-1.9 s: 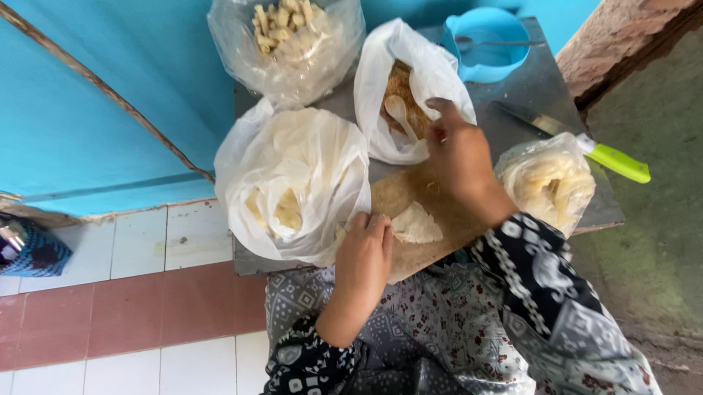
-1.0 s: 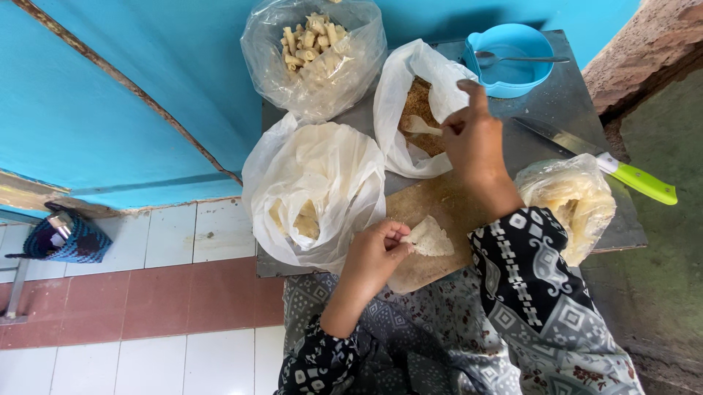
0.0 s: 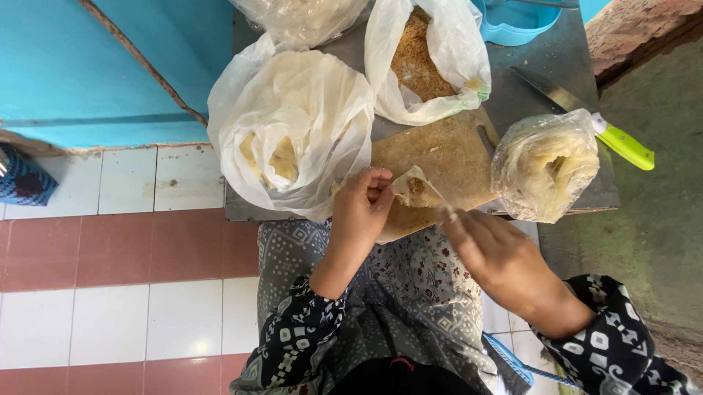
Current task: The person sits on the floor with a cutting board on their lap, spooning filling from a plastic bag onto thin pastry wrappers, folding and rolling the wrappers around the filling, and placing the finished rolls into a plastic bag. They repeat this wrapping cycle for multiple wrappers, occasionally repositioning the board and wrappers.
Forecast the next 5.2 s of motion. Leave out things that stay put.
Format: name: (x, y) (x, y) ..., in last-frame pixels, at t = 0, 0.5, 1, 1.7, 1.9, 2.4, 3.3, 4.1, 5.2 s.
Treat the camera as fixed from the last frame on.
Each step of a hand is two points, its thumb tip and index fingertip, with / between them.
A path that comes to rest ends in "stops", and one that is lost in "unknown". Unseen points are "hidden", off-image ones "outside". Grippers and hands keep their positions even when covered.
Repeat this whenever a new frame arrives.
small white plastic spoon: (429, 196) (433, 193) (441, 72) (424, 74) stops
thin pastry wrapper: (413, 190) (413, 189) (422, 187) (417, 183) (414, 185) (413, 185) (418, 179) stops
left hand: (391, 185)/(388, 176) (397, 183)/(394, 168) (409, 188)/(411, 159) (403, 198)/(415, 188) (402, 201)/(410, 193) (402, 202)/(407, 189) (414, 183)/(405, 175) (407, 172)/(399, 169) (409, 181)/(405, 172)
right hand: (464, 243)/(448, 206) (473, 215)/(488, 195) (482, 93)/(521, 57) (435, 191)/(453, 154) (427, 182)/(441, 128) (423, 194)/(427, 146) (422, 189)/(444, 169) (422, 178)/(441, 139) (420, 187)/(437, 149)

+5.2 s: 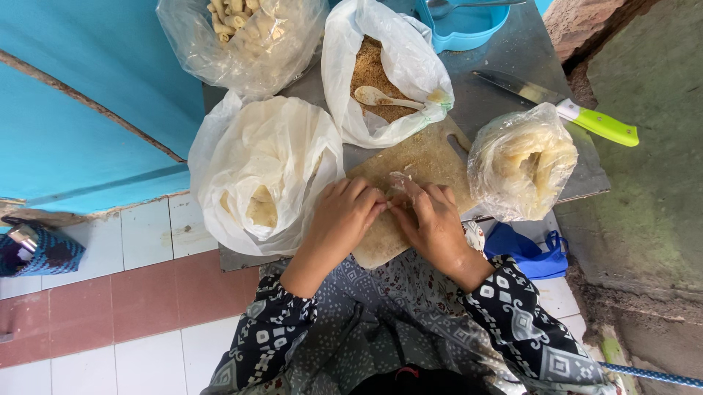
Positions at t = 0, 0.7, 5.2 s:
left hand: (382, 207)/(377, 200) (366, 203)/(376, 163) (152, 83)/(102, 55)
right hand: (395, 211)/(400, 175) (396, 202)/(397, 171) (277, 28)/outside

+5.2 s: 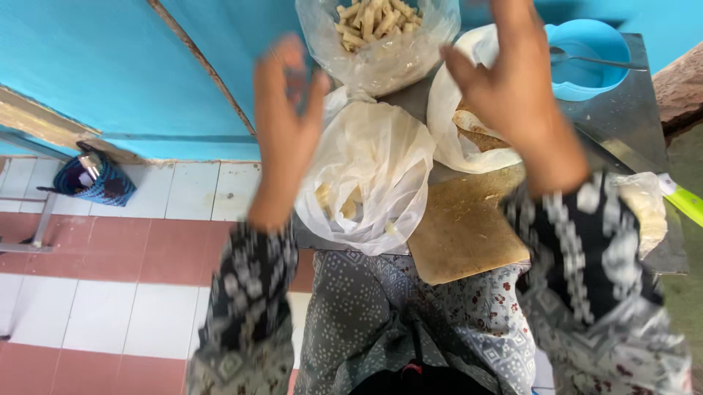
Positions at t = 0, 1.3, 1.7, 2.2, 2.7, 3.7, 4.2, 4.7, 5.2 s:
stack of pastry wrappers: hidden hidden (488, 229) (461, 208) (437, 208) (372, 195) stops
thin pastry wrapper: hidden hidden hidden hidden hidden (459, 223) (452, 233) (469, 229) (450, 235)
left hand: (325, 73)/(298, 41) (345, 197)/(370, 165) (340, 257)/(342, 235) (458, 216)/(457, 205) (425, 203)/(430, 199) (438, 223)/(460, 213) (447, 233)/(452, 227) (468, 255)/(467, 229) (440, 236)/(446, 214)
right hand: (453, 52)/outside (363, 213)/(351, 185) (511, 256)/(546, 218) (482, 217)/(510, 179) (479, 210)/(499, 180) (463, 253)/(483, 234) (480, 248)/(506, 226) (480, 256)/(508, 235) (555, 232)/(576, 225)

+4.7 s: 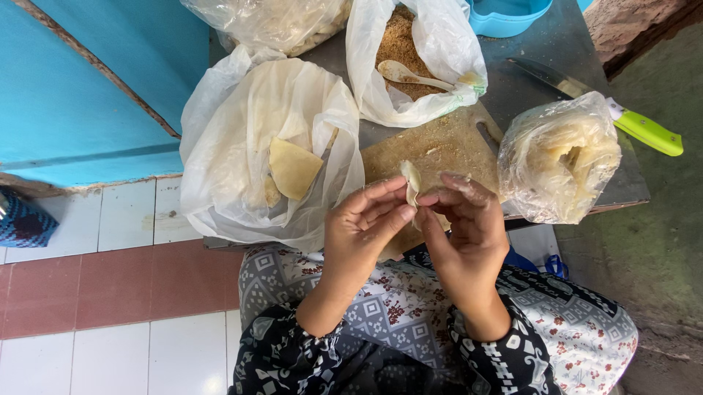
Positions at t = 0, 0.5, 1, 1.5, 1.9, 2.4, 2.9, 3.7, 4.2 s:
small white plastic spoon: (410, 76) (410, 76) (410, 76) (410, 76) (410, 76) (410, 76) (410, 76) (407, 75) (428, 78)
thin pastry wrapper: (410, 187) (391, 199) (406, 202) (412, 207) (399, 212) stops
thin pastry wrapper: hidden (475, 173) (484, 130) stops
left hand: (406, 213)/(402, 183) (373, 198)/(377, 170) (394, 189)/(396, 178) (396, 204)/(390, 183) (390, 206)/(379, 190) (379, 208)/(366, 185) (369, 209)/(360, 195) (375, 206)/(370, 197) (368, 204)/(361, 193)
right hand: (421, 212)/(448, 178) (502, 165)/(524, 152) (431, 213)/(465, 152) (625, 197)/(614, 170) (581, 173)/(568, 153) (440, 222)/(408, 198) (448, 213)/(403, 184) (444, 72)/(441, 35) (459, 54)/(458, 1)

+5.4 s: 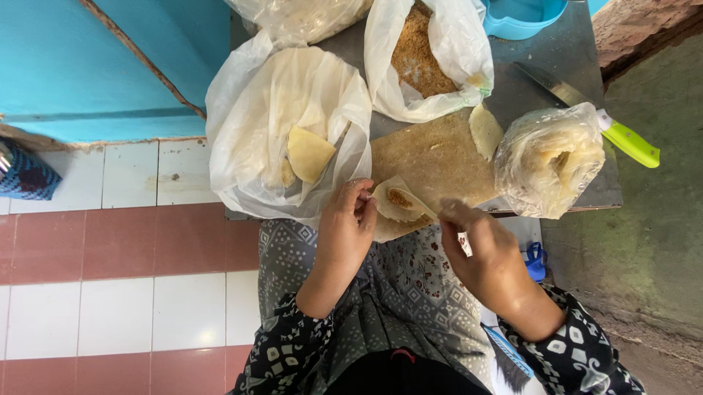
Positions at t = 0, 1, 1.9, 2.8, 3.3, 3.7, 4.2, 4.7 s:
small white plastic spoon: (423, 208) (425, 67) stops
left hand: (372, 200)/(369, 182) (388, 202)/(387, 174) (385, 200)/(386, 175) (385, 219)/(387, 199) (392, 194)/(384, 189) (389, 198)/(385, 186) (392, 187)/(390, 180) (388, 187)/(387, 176)
right hand: (445, 225)/(453, 205) (472, 116)/(485, 78) (404, 205)/(411, 179) (405, 210)/(410, 192) (401, 204)/(427, 182) (401, 208)/(414, 179) (405, 197)/(417, 167) (396, 198)/(414, 164)

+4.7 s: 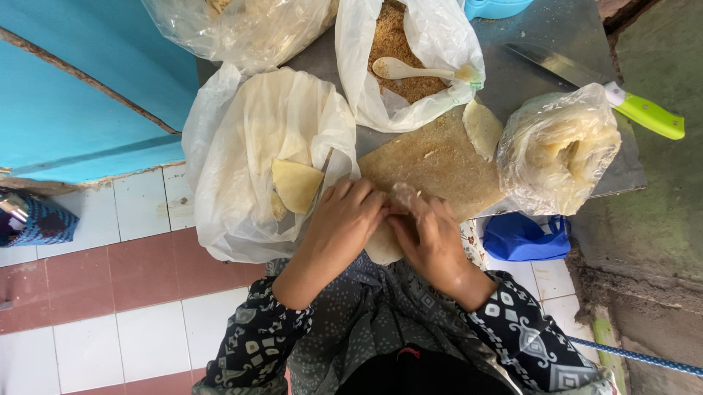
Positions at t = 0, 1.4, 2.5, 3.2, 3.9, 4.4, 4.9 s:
stack of pastry wrappers: (297, 184) (297, 184) (318, 194) (280, 196) stops
thin pastry wrapper: hidden hidden hidden (422, 228) (426, 218) (432, 206) (419, 211)
left hand: (383, 214)/(380, 200) (116, 149)/(104, 140) (297, 206)/(283, 191) (397, 194)/(405, 173) (396, 200)/(426, 185) (403, 209)/(402, 190) (392, 217)/(387, 193)
right hand: (393, 223)/(405, 190) (258, 10)/outside (320, 199)/(332, 142) (439, 222)/(436, 165) (448, 233)/(452, 188) (507, 204)/(514, 178) (581, 183)/(562, 156)

